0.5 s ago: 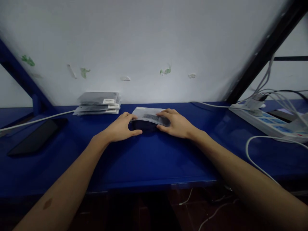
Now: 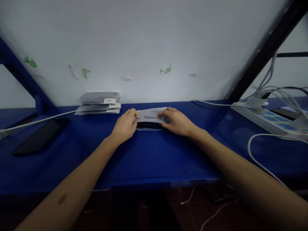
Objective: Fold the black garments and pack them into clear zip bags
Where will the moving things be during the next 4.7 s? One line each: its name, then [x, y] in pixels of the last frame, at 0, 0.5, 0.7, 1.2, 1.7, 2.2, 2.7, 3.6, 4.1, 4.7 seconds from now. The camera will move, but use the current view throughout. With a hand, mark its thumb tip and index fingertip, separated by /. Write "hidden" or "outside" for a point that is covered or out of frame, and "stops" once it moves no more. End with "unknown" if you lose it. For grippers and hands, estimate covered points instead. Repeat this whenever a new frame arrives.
clear zip bag with barcode label: [151, 117] [152, 114] [153, 115] [155, 115] [152, 113] [152, 109] [133, 134] [135, 140] [135, 142] [135, 143]
black garment: [150, 124] [153, 121] [155, 122] [157, 121] [155, 116] [152, 111] [134, 134] [135, 140] [135, 142] [135, 143]
left hand: [133, 122]/[138, 119] [135, 127]/[141, 121] [137, 126]/[139, 122] [138, 126]/[140, 124] [146, 124]/[146, 126] [133, 110]/[133, 113] [146, 120]/[148, 112] [136, 117]/[134, 121] [130, 119]/[128, 122] [127, 118]/[127, 116]
right hand: [162, 123]/[157, 116] [171, 117]/[164, 115] [171, 117]/[164, 116] [173, 115]/[167, 115] [151, 127]/[151, 121] [172, 107]/[173, 108] [164, 117]/[160, 115] [169, 114]/[167, 116] [169, 115]/[167, 118] [167, 116]/[166, 119]

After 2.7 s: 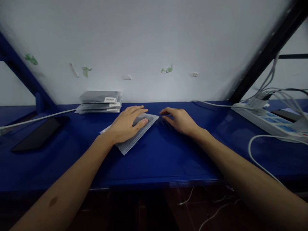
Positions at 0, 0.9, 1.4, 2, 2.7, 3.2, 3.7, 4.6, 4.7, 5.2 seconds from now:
clear zip bag with barcode label: [133, 133] [135, 139] [135, 142] [134, 142] [97, 92] [101, 93] [147, 90] [177, 91] stops
black garment: [134, 133] [135, 139] [135, 142] [134, 142] [97, 92] [101, 93] [147, 90] [177, 91] stops
stack of packed zip bags: [100, 103] [100, 103] [100, 103] [100, 103] [100, 103] [102, 102] [147, 100] [174, 100] stops
left hand: [147, 119]/[148, 112] [136, 116]/[134, 120] [130, 118]/[129, 121] [127, 117]/[127, 115] [85, 82]/[91, 97] [89, 89]/[91, 98] [135, 89]/[135, 93] [135, 123]/[131, 116] stops
right hand: [164, 117]/[160, 114] [170, 114]/[167, 116] [169, 115]/[168, 117] [168, 116]/[166, 119] [166, 118]/[166, 120] [165, 119]/[165, 119] [165, 116]/[163, 118] [166, 116]/[164, 119] [166, 116]/[165, 119] [191, 104]/[196, 95]

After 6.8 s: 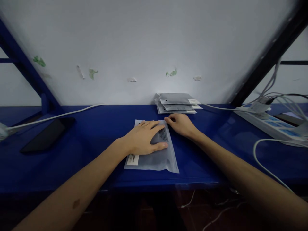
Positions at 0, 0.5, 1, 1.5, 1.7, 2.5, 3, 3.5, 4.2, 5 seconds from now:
clear zip bag with barcode label: [152, 149] [154, 146] [144, 137] [146, 140] [149, 142] [146, 139] [112, 135] [92, 131] stops
black garment: [153, 151] [155, 147] [145, 138] [148, 140] [150, 141] [173, 124] [161, 126] [153, 127] [157, 127] [156, 126]
left hand: [167, 146]/[165, 127] [167, 139]/[160, 124] [154, 128]/[148, 119] [156, 130]/[149, 118] [160, 133]/[154, 119] [153, 131]/[150, 119] [138, 121]/[132, 122] [149, 135]/[144, 132] [151, 132]/[151, 134] [133, 119]/[128, 123]
right hand: [165, 118]/[169, 126] [163, 125]/[167, 130] [161, 137]/[167, 142] [162, 127]/[162, 129] [161, 125]/[161, 128] [177, 119]/[180, 121] [168, 128]/[163, 128] [152, 135]/[161, 129] [163, 124]/[162, 115] [186, 114]/[186, 112]

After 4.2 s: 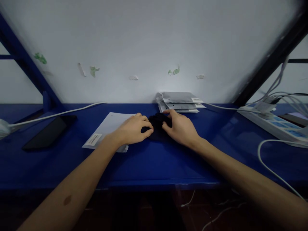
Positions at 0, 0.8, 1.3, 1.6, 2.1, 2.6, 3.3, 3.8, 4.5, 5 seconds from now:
black garment: [158, 125] [157, 124] [156, 123] [156, 124] [158, 123] [158, 124] [162, 127] [161, 144] [164, 148] [161, 148]
left hand: [152, 130]/[153, 132] [134, 117]/[130, 121] [135, 120]/[132, 121] [134, 119]/[131, 122] [132, 119]/[132, 116] [131, 118]/[131, 117] [123, 121]/[124, 120] [105, 168]/[120, 161] [139, 135]/[142, 134] [142, 135]/[144, 134]
right hand: [165, 122]/[164, 113] [188, 112]/[188, 110] [185, 118]/[185, 120] [186, 117]/[185, 118] [191, 116]/[185, 113] [190, 117]/[188, 116] [205, 120]/[203, 118] [221, 172]/[209, 163] [198, 131]/[195, 133] [188, 136]/[187, 133]

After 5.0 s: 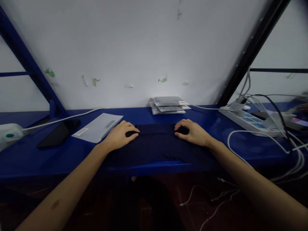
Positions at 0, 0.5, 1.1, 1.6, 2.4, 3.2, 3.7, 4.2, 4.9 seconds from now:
black garment: [154, 145] [156, 140] [156, 143] [156, 143] [156, 144] [156, 144] [156, 142] [158, 140] [157, 147]
left hand: [137, 134]/[139, 133] [136, 113]/[138, 113] [137, 122]/[139, 122] [138, 124]/[139, 121] [142, 126]/[140, 121] [138, 118]/[139, 118] [136, 118]/[136, 117] [135, 118]/[136, 115] [141, 124]/[139, 128]
right hand: [176, 133]/[175, 132] [175, 112]/[172, 112] [172, 118]/[170, 120] [175, 119]/[172, 119] [174, 116]/[173, 118] [178, 115]/[177, 116] [177, 116]/[177, 115] [180, 110]/[178, 111] [178, 125]/[176, 125]

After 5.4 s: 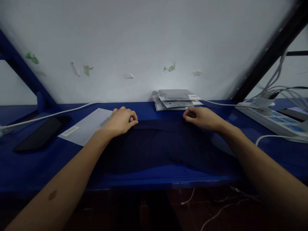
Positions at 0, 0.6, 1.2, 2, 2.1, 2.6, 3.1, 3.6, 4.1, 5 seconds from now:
black garment: [159, 144] [161, 139] [163, 140] [155, 127] [153, 126] [154, 128] [153, 128] [153, 128] [153, 128] [151, 126]
left hand: [137, 122]/[137, 122] [140, 120]/[140, 120] [135, 131]/[132, 131] [110, 120]/[110, 122] [114, 117]/[114, 119] [122, 123]/[118, 124] [119, 124]/[118, 124] [119, 124]/[118, 123] [119, 124]/[118, 124] [167, 149]/[160, 142]
right hand: [186, 118]/[184, 118] [185, 116]/[183, 118] [194, 130]/[196, 131] [197, 112]/[196, 114] [190, 112]/[188, 113] [186, 116]/[185, 118] [188, 117]/[187, 119] [188, 117]/[187, 118] [188, 117]/[187, 119] [187, 115]/[185, 116]

